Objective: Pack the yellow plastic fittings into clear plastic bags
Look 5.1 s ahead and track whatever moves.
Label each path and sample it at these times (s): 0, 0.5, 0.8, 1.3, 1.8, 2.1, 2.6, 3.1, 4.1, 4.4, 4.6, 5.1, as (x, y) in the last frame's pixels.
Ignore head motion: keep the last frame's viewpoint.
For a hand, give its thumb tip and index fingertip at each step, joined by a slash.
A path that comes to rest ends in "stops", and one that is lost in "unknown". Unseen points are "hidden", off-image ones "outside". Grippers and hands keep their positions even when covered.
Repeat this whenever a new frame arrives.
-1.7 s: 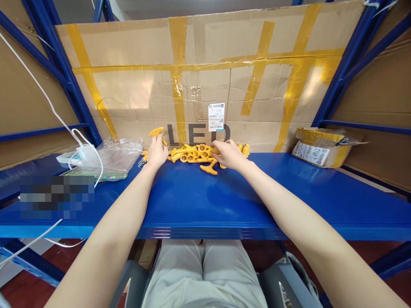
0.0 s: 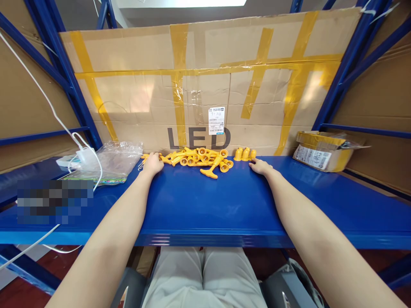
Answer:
yellow plastic T-handle: (209, 173) (209, 173) (210, 173) (201, 155) (196, 155) (195, 154) (196, 154) (193, 155) (193, 154) (182, 145) (172, 141) (150, 140)
yellow plastic socket base: (218, 160) (218, 160) (217, 157) (214, 152) (214, 155) (213, 156) (215, 154) (212, 157) (211, 155) (214, 155) (215, 153) (231, 145)
left hand: (160, 161)/(161, 155) (164, 155)/(168, 150) (174, 151)/(181, 148) (204, 158)/(202, 150) (198, 158)/(199, 148) (197, 157)/(197, 148) (198, 158)/(197, 149) (195, 159)/(196, 151) (193, 157)/(194, 150) (184, 154)/(186, 150) (174, 151)/(177, 144) (160, 151)/(158, 140)
right hand: (249, 163)/(250, 161) (231, 155)/(228, 155) (217, 167)/(211, 166) (212, 152)/(210, 154) (213, 158)/(211, 155) (211, 158)/(209, 155) (216, 156)/(211, 153) (211, 160)/(210, 160) (210, 158)/(208, 156) (214, 156)/(210, 155) (216, 155)/(211, 153) (230, 147)/(230, 146)

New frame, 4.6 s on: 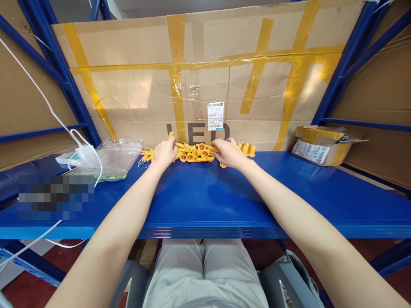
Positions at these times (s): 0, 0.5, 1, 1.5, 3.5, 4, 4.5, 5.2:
yellow plastic T-handle: (171, 137) (150, 136) (155, 147) (154, 150) (149, 152) hidden hidden hidden
yellow plastic socket base: (215, 149) (230, 141) (249, 150) (244, 156) hidden hidden hidden hidden
yellow plastic T-handle: hidden hidden hidden hidden hidden (218, 136) (191, 145) (192, 148)
yellow plastic socket base: hidden (223, 163) (223, 163) (223, 163) hidden (229, 143) (213, 147) (214, 150)
left hand: (174, 147)/(176, 140) (159, 147)/(157, 136) (158, 156)/(160, 152) (160, 160)/(158, 154) (157, 160)/(156, 153) (181, 145)/(184, 132) (193, 152)/(196, 141) (193, 150)/(195, 142)
right hand: (215, 150)/(210, 149) (229, 142)/(229, 141) (246, 149)/(250, 149) (244, 153)/(247, 151) unknown

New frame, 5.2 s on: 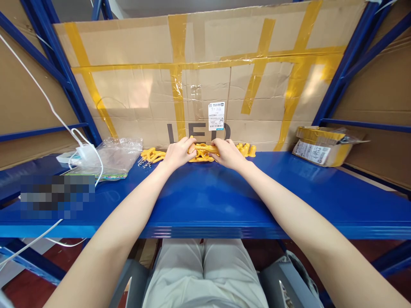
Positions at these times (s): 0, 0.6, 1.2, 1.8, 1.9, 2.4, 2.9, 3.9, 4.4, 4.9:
yellow plastic T-handle: (193, 148) (192, 149) (191, 149) (190, 147) (190, 147) (190, 145) (181, 142) (147, 134) (153, 149) (154, 149)
yellow plastic socket base: (215, 150) (214, 150) (214, 152) (214, 148) (214, 148) (214, 146) (217, 142) (252, 148) (251, 157) (248, 154)
left hand: (193, 149)/(195, 142) (194, 150)/(195, 142) (192, 151)/(194, 143) (193, 150)/(193, 143) (193, 149)/(193, 143) (193, 149)/(193, 143) (185, 147)/(186, 145) (156, 147)/(157, 138) (158, 160)/(159, 153) (158, 159)/(157, 153)
right hand: (210, 152)/(209, 147) (210, 154)/(209, 148) (211, 154)/(209, 150) (214, 149)/(210, 147) (214, 149)/(210, 147) (217, 146)/(211, 146) (220, 143)/(218, 140) (247, 152)/(254, 151) (251, 157)/(253, 157) (250, 157)/(249, 158)

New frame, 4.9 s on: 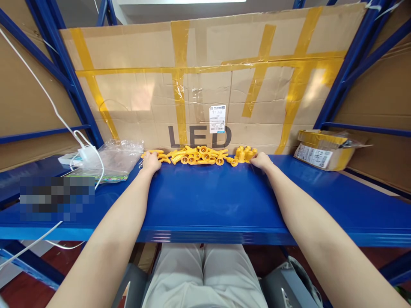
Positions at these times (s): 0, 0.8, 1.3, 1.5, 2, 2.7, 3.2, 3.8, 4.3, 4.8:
yellow plastic T-handle: (229, 159) (228, 159) (229, 157) (229, 154) (223, 135) (193, 143) (192, 148) (193, 152) stops
yellow plastic socket base: (234, 163) hidden hidden hidden (235, 141) (215, 145) (215, 151) (214, 151) (213, 155) (212, 155)
left hand: (159, 161)/(158, 155) (159, 162)/(157, 156) (159, 160)/(157, 156) (159, 160)/(156, 155) (162, 148)/(158, 137) (194, 149)/(195, 137) (194, 151)/(196, 144) (195, 156)/(196, 149) (194, 158)/(196, 153) (193, 158)/(194, 153)
right hand: (251, 161)/(250, 161) (229, 161)/(230, 160) (231, 161)/(232, 161) (234, 158)/(235, 157) (237, 145)/(236, 141) (216, 149)/(212, 142) (211, 154)/(211, 148) (215, 152)/(212, 150) (210, 158)/(211, 156) (210, 158)/(210, 157)

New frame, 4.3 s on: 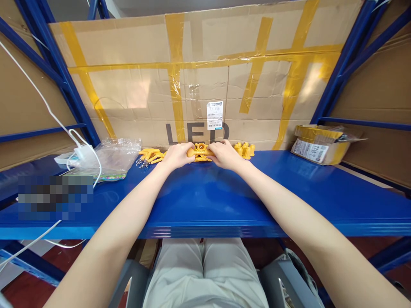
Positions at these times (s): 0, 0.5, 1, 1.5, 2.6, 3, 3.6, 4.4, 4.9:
yellow plastic T-handle: (191, 152) (189, 152) (190, 152) (189, 152) (181, 144) (160, 135) (151, 138) (157, 148) (159, 150)
yellow plastic socket base: (211, 152) (210, 152) (211, 151) (210, 152) (212, 152) (213, 152) (218, 150) (223, 150) (223, 150)
left hand: (192, 155)/(193, 150) (191, 155)/(192, 150) (193, 155)/(192, 150) (192, 154)/(192, 149) (181, 150)/(184, 145) (165, 146)/(167, 134) (159, 153)/(158, 141) (162, 160)/(162, 152) (164, 159)/(159, 148)
right hand: (208, 155)/(209, 153) (208, 155)/(208, 153) (209, 153)/(208, 151) (208, 155)/(208, 152) (211, 154)/(210, 151) (211, 154)/(210, 151) (215, 152)/(216, 150) (221, 152)/(223, 152) (221, 152)/(223, 152)

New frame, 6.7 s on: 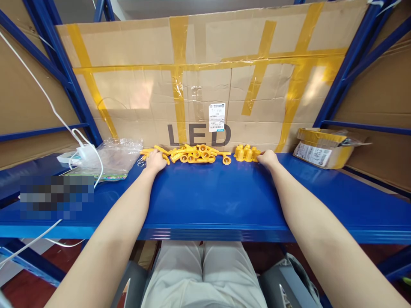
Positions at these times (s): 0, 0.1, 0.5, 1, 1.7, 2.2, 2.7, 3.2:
yellow T-handle fitting with base: (227, 158) (227, 158) (227, 158) (225, 158) (200, 143) (200, 145) (203, 149) (203, 154)
left hand: (164, 160)/(165, 156) (165, 160)/(166, 156) (165, 160)/(164, 155) (164, 156)/(167, 151) (194, 151)/(192, 134) (194, 149)/(196, 138) (198, 152)/(197, 145) (197, 156)/(197, 149)

